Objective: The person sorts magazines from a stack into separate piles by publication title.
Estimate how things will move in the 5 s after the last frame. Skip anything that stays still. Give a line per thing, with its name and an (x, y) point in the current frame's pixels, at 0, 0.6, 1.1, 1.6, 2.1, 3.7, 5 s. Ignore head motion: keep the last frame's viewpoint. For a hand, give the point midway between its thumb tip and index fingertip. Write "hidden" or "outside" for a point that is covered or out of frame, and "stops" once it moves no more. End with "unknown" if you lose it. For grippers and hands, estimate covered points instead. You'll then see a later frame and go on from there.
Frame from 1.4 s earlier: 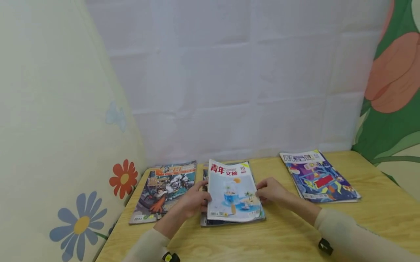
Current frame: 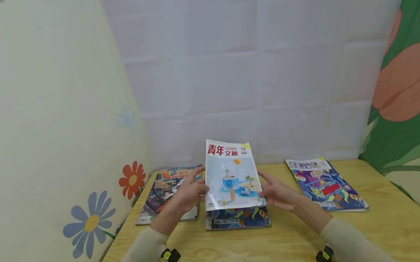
white magazine with red title: (233, 175) (238, 174) (261, 173) (290, 175) (315, 178) (319, 183) (319, 183)
left hand: (195, 174) (201, 175) (224, 176) (252, 178) (280, 180) (272, 179) (220, 179)
right hand: (244, 179) (251, 180) (273, 180) (304, 183) (329, 183) (333, 180) (255, 183)

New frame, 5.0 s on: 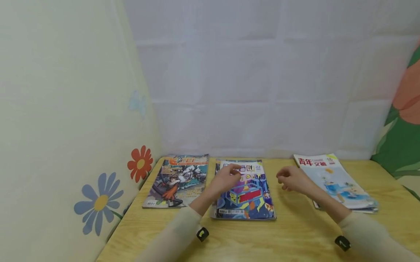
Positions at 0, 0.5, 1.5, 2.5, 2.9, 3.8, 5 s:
purple illustrated magazine: (244, 191) (245, 192) (248, 190) (247, 168) (253, 166) (286, 163) (329, 174)
left hand: (228, 171) (215, 175) (219, 181) (216, 167) (220, 165) (253, 163) (292, 177)
right hand: (263, 177) (252, 184) (253, 187) (253, 171) (258, 171) (294, 171) (340, 180)

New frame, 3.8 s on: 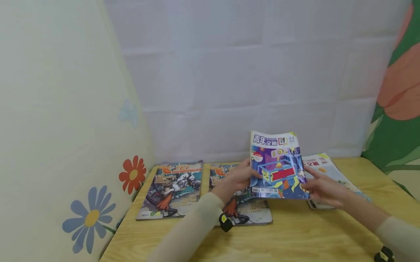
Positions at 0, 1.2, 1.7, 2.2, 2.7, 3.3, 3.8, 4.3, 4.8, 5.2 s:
purple illustrated magazine: (278, 165) (322, 174) (324, 176) (323, 179) stops
left hand: (247, 166) (287, 179) (289, 180) (288, 183) (278, 176) (254, 178) (219, 175) (200, 180) (198, 183) (201, 186)
right hand: (288, 172) (333, 178) (335, 178) (335, 181) (327, 174) (281, 176) (260, 184) (251, 189) (250, 191) (246, 185)

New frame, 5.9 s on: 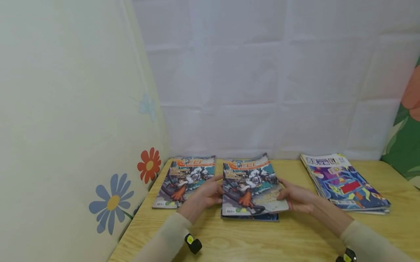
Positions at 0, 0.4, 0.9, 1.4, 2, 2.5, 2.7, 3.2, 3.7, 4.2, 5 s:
comic magazine with orange title: (252, 186) (247, 180) (225, 178) (199, 180) (187, 181) stops
left hand: (210, 183) (205, 178) (184, 178) (161, 177) (152, 179) (152, 178) (150, 176) (150, 170) (167, 167) (192, 173) (213, 187)
right hand: (263, 185) (258, 182) (238, 180) (211, 183) (198, 183) (195, 183) (193, 184) (208, 182) (227, 181) (252, 180) (260, 187)

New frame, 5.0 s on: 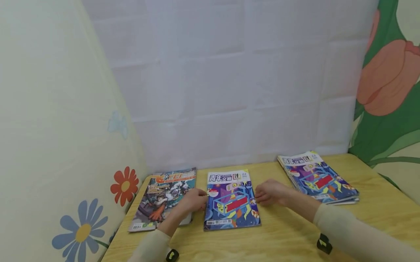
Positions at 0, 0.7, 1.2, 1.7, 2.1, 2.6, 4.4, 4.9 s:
purple illustrated magazine: (231, 199) (231, 199) (231, 196) (232, 194) (229, 175) (239, 169) (312, 168) (314, 171)
left hand: (194, 199) (196, 195) (198, 192) (199, 188) (195, 175) (204, 170) (284, 175) (290, 181)
right hand: (241, 192) (241, 191) (239, 189) (239, 192) (238, 176) (250, 172) unknown

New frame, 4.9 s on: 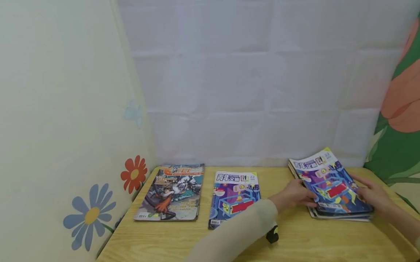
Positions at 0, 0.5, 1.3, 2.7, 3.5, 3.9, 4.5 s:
purple illustrated magazine: (236, 197) (236, 197) (236, 197) (236, 197) (236, 197) (239, 199) (249, 204)
left hand: (300, 189) (299, 193) (281, 182) (226, 175) (205, 182) (201, 181) (213, 189)

